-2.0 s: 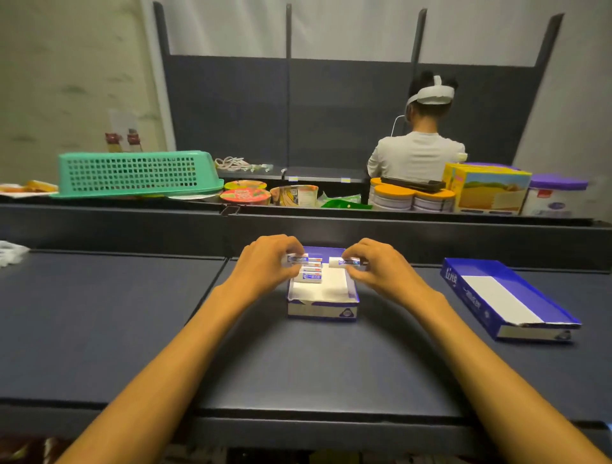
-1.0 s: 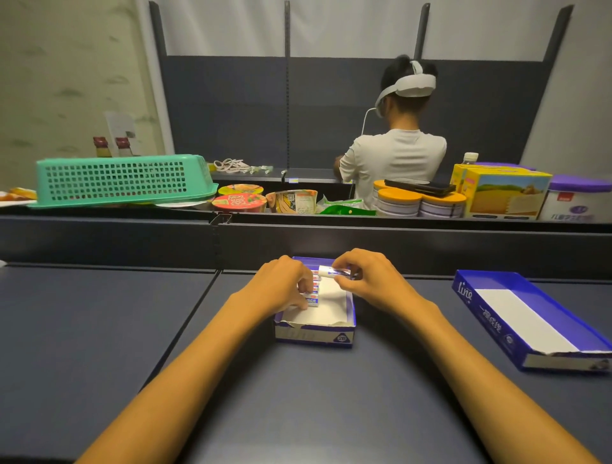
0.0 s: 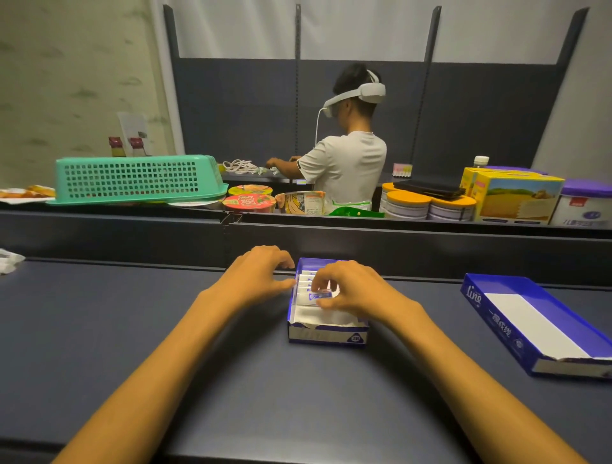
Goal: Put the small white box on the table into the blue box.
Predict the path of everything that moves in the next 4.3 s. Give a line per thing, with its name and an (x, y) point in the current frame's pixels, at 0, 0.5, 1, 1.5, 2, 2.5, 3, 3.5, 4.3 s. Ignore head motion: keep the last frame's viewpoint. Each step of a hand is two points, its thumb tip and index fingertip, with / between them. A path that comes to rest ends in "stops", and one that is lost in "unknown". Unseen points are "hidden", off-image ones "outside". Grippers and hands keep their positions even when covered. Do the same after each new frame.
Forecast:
small white box with blue label: (321, 296) (313, 305) stops
left hand: (298, 281)/(293, 265) (301, 286)/(297, 275) (282, 278)/(281, 262) (189, 308)/(182, 279) outside outside outside outside outside
right hand: (315, 299)/(312, 287) (311, 310)/(310, 295) (315, 289)/(317, 270) (240, 307)/(236, 270) outside outside outside outside outside

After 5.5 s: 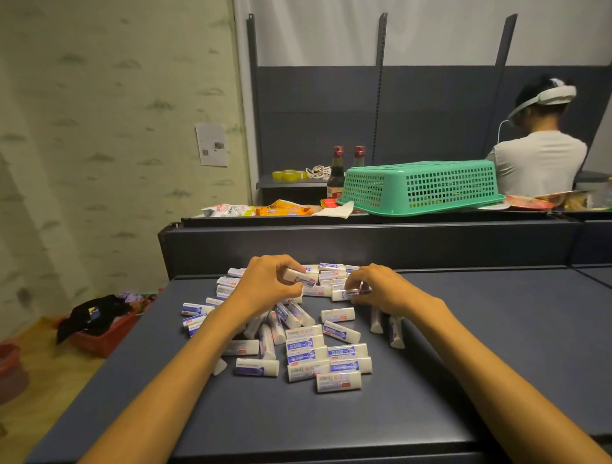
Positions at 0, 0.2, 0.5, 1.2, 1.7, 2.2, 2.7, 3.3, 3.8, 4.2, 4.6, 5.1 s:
small white box with blue label: (300, 277) (297, 281) (295, 280) (392, 286) outside outside outside outside outside outside outside outside
small white box with blue label: (346, 295) (345, 294) (351, 283) (474, 302) outside outside outside outside outside outside outside outside
left hand: (301, 285)/(307, 273) (296, 290)/(302, 276) (295, 287)/(296, 272) (386, 295)/(391, 281) outside outside outside outside outside outside outside outside
right hand: (349, 298)/(344, 287) (349, 297)/(344, 286) (355, 290)/(348, 278) (466, 312)/(462, 294) outside outside outside outside outside outside outside outside

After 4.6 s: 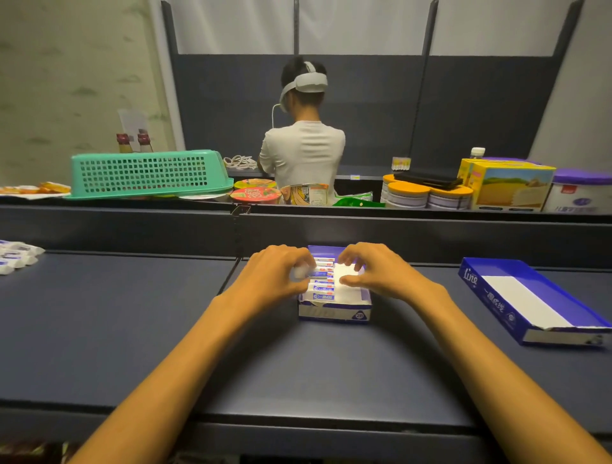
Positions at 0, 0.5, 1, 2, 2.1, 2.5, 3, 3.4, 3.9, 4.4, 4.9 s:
small white box with blue label: (301, 272) (324, 298) (326, 296) (316, 298) (316, 298) hidden hidden hidden hidden hidden hidden
left hand: (312, 281)/(314, 264) (318, 295)/(323, 283) (318, 295)/(319, 282) (121, 311)/(118, 279) (53, 328)/(54, 292) outside outside outside outside outside outside
right hand: (337, 280)/(337, 260) (351, 282)/(351, 259) (352, 282)/(351, 259) (193, 307)/(193, 269) (138, 322)/(143, 280) outside outside outside outside outside outside

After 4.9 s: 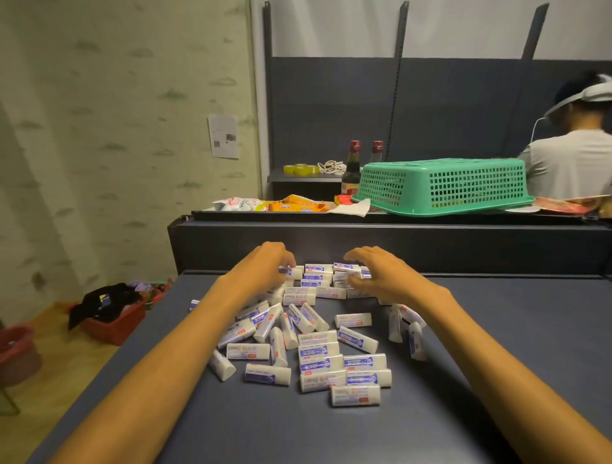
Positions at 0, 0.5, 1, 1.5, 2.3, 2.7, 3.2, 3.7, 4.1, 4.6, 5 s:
small white box with blue label: (291, 273) (274, 265) (264, 265) (263, 268) (258, 274) (262, 276) (333, 291) outside outside outside outside
small white box with blue label: (347, 268) (335, 270) (324, 272) (318, 270) (335, 258) (327, 272) (415, 300) outside outside outside outside
left hand: (286, 276)/(295, 262) (276, 273)/(282, 257) (272, 274)/(265, 259) (269, 274)/(270, 263) (260, 284)/(267, 267) (262, 285)/(269, 267) (333, 297)/(341, 281) outside outside outside outside
right hand: (347, 277)/(343, 253) (324, 277)/(316, 271) (319, 284)/(317, 280) (322, 273)/(322, 267) (329, 259)/(328, 248) (321, 285)/(318, 269) (408, 313)/(402, 296) outside outside outside outside

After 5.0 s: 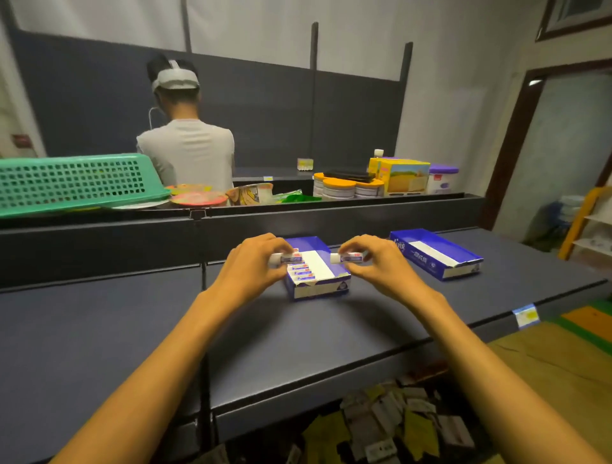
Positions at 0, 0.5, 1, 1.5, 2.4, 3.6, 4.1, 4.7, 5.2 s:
small white box with blue label: (287, 258) (291, 260) (288, 267) (293, 267) (293, 269) (292, 263) (302, 240) (315, 242) (313, 247)
small white box with blue label: (348, 257) (325, 265) (308, 278) stops
left hand: (288, 267)/(290, 251) (296, 268)/(291, 253) (295, 274)/(288, 260) (301, 273)/(293, 261) (300, 276)/(293, 263) (300, 270)/(292, 257) (303, 244)/(303, 233) (315, 246)/(313, 238) (314, 244)/(311, 236)
right hand: (345, 264)/(339, 251) (321, 273)/(310, 264) (309, 281)/(298, 276) (316, 280)/(309, 278) (313, 279)/(309, 274) (315, 257)/(312, 256) (324, 243)/(321, 227) (323, 246)/(319, 229) (321, 247)/(318, 229)

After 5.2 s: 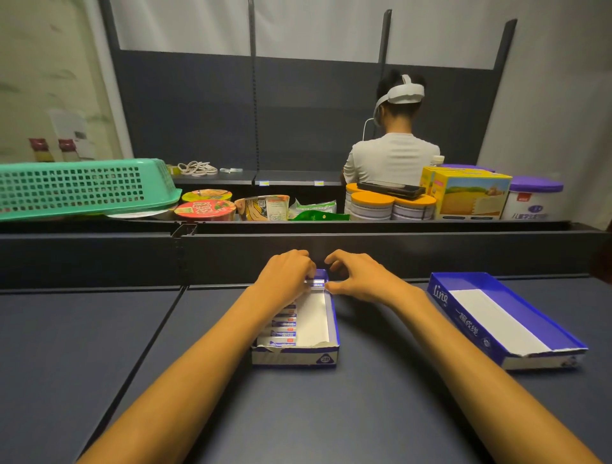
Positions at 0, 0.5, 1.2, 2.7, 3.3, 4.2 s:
left hand: (316, 280)/(316, 268) (313, 279)/(311, 270) (227, 296)/(225, 264) outside outside outside
right hand: (321, 287)/(324, 260) (321, 287)/(325, 261) (285, 298)/(289, 265) outside outside outside

